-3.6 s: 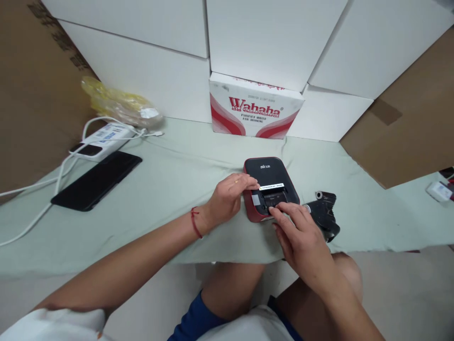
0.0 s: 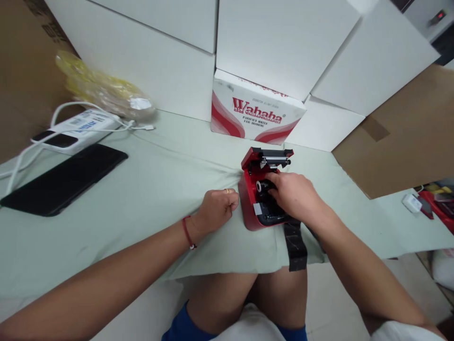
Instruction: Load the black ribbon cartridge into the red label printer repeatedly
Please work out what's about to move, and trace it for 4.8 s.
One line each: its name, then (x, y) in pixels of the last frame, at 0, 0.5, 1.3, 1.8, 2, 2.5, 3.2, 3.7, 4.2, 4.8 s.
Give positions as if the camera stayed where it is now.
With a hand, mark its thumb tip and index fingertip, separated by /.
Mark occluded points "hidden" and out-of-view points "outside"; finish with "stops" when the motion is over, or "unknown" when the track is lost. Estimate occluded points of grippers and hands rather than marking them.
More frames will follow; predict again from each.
red label printer: (260, 189) (260, 189) (268, 190) (268, 194) (268, 196) (269, 196) (259, 187) (265, 188) (264, 188) (270, 189)
black ribbon roll: (265, 187) (261, 193) (272, 191) (284, 209) (285, 210) (285, 212) (263, 189) (346, 206) (327, 216) (327, 216)
black ribbon roll: (322, 221) (322, 221) (322, 221) (322, 221) (322, 221) (322, 221) (322, 221) (322, 221) (319, 219) (319, 236)
left hand: (224, 208)/(229, 213) (226, 209)/(231, 213) (255, 150)/(260, 144) (246, 204)/(265, 198) (243, 203)/(264, 199) (241, 214)/(265, 215) (249, 219)/(246, 227) (245, 219)/(254, 224) (244, 219)/(245, 227) (247, 219)/(243, 228)
right hand: (276, 191)/(265, 181) (269, 196)/(260, 186) (284, 239)/(281, 215) (289, 243)/(281, 220) (290, 240)/(280, 220) (290, 242)/(280, 222) (268, 188)/(260, 187) (348, 212)/(335, 204) (317, 215)/(305, 209) (322, 232)/(311, 231)

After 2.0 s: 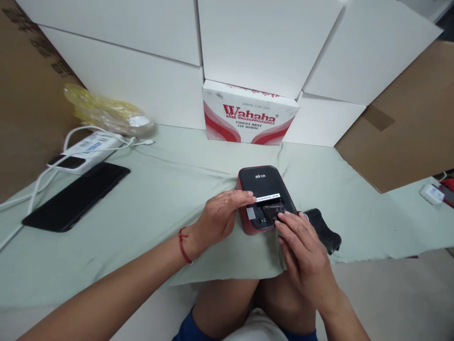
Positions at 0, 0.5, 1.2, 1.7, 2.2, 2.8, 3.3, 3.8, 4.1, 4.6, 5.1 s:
red label printer: (264, 196) (264, 196) (253, 188) (260, 189) (260, 189) (265, 189) (257, 189) (258, 188) (262, 190) stops
black ribbon roll: (273, 211) (273, 212) (256, 190) (343, 202) (331, 212) stops
black ribbon roll: (314, 220) (314, 220) (314, 220) (314, 220) (315, 217) (314, 235) (254, 195) (251, 184) (236, 192) (245, 191) (242, 191)
left hand: (235, 206)/(255, 200) (232, 218)/(255, 217) (240, 222)/(239, 230) (238, 222)/(248, 226) (237, 222)/(239, 230) (239, 222)/(238, 231) (237, 221)/(239, 230) (237, 222)/(242, 229) (238, 222)/(241, 230) stops
right hand: (286, 241)/(272, 222) (285, 243)/(272, 223) (262, 189)/(256, 187) (349, 208)/(335, 200) (318, 212)/(305, 206) (322, 231)/(311, 229) (268, 194)/(257, 189) (258, 186)/(250, 182) (283, 203)/(271, 198) (297, 231)/(272, 215) (300, 232)/(280, 212)

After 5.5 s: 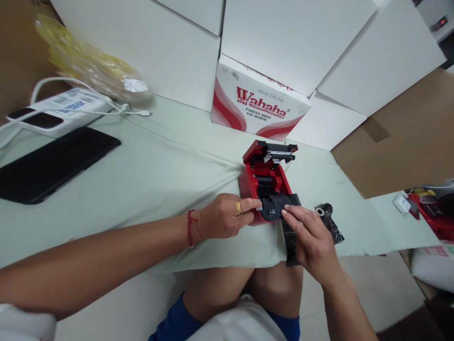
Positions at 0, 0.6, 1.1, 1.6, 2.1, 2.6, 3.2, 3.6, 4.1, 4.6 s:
black ribbon roll: (290, 237) (290, 237) (290, 237) (290, 237) (290, 237) (290, 237) (290, 237) (290, 237) (301, 221) (305, 179)
black ribbon roll: (265, 183) (267, 184) (281, 202) (279, 204) (269, 188) (264, 184) (341, 196) (307, 207) (310, 210) (313, 216)
left hand: (247, 212)/(246, 222) (256, 132)/(260, 125) (249, 197)/(269, 191) (248, 214)/(264, 212) (246, 212)/(264, 213) (242, 196)/(230, 212) (245, 186)/(250, 179) (268, 222)/(276, 210) (255, 220)/(271, 217) (227, 243)/(235, 257)
right hand: (299, 229)/(282, 211) (296, 230)/(280, 211) (296, 231)/(280, 213) (295, 228)/(280, 212) (294, 217)/(281, 207) (271, 184)/(264, 183) (344, 204)/(331, 193) (311, 213)/(300, 204) (293, 216)/(285, 207) (292, 186)/(279, 174)

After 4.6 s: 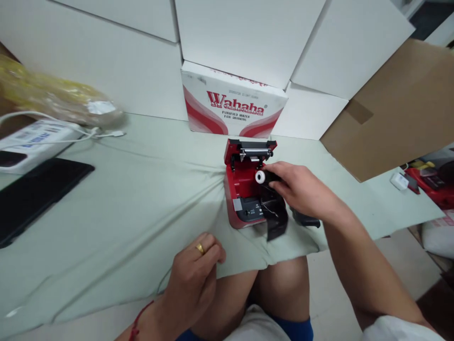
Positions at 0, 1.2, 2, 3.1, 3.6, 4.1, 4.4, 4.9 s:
black ribbon roll: (267, 178) (226, 183) (246, 210) (238, 188) (265, 189) (283, 220) stops
black ribbon roll: (321, 204) (321, 204) (321, 204) (321, 204) (321, 204) (321, 204) (321, 204) (331, 206)
left hand: (211, 255)/(221, 269) (244, 247)/(248, 258) (208, 220)/(216, 233) (221, 220)/(224, 230) (220, 197)/(208, 214) (214, 207)/(225, 209) (213, 213)/(216, 225) (216, 216)/(216, 228)
right hand: (274, 184)/(260, 173) (265, 148)/(260, 136) (281, 199)/(255, 192) (253, 182)/(248, 178) (283, 188)/(276, 173) (286, 211)/(279, 204) (330, 193)/(322, 190) (332, 210)/(323, 203)

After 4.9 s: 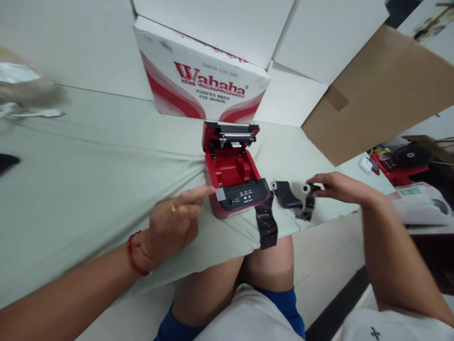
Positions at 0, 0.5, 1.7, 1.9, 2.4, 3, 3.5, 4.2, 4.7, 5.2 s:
black ribbon roll: (265, 207) (265, 207) (265, 207) (265, 207) (265, 207) (265, 207) (265, 207) (265, 207) (263, 217) (227, 187)
black ribbon roll: (311, 189) (238, 164) (226, 176) (241, 191) (241, 191) (225, 176) (229, 170) (302, 194) (305, 200) (305, 200)
left hand: (196, 207)/(197, 220) (196, 212)/(199, 230) (187, 145)/(199, 136) (192, 167)/(205, 168) (184, 211)/(205, 211) (201, 213)/(209, 222) (191, 193)/(185, 209) (189, 185)/(195, 181) (192, 199)/(193, 212) (195, 205)/(197, 213)
right hand: (312, 193)/(304, 187) (245, 171)/(235, 166) (242, 225)/(227, 202) (244, 225)/(229, 201) (242, 221)/(230, 201) (243, 208)/(232, 195) (236, 174)/(230, 166) (310, 196)/(303, 193) (264, 200)/(259, 197) (253, 179)/(243, 171)

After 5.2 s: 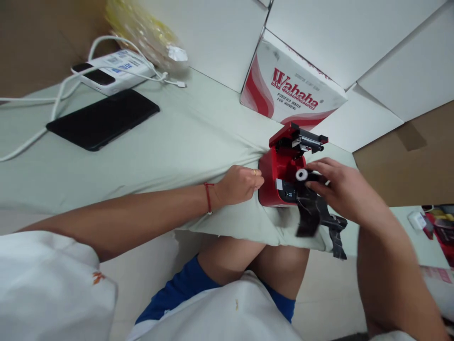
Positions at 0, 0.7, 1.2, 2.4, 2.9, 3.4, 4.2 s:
black ribbon roll: (309, 178) (283, 160) (296, 166) (313, 187) (304, 167) (305, 173) (310, 187)
left hand: (250, 184)/(250, 191) (249, 185)/(250, 192) (251, 164)/(254, 173) (276, 168)/(292, 163) (269, 182)/(274, 192) (295, 138)/(296, 129) (264, 184)/(288, 185)
right hand: (311, 182)/(302, 172) (283, 166)/(276, 160) (296, 214)/(293, 195) stops

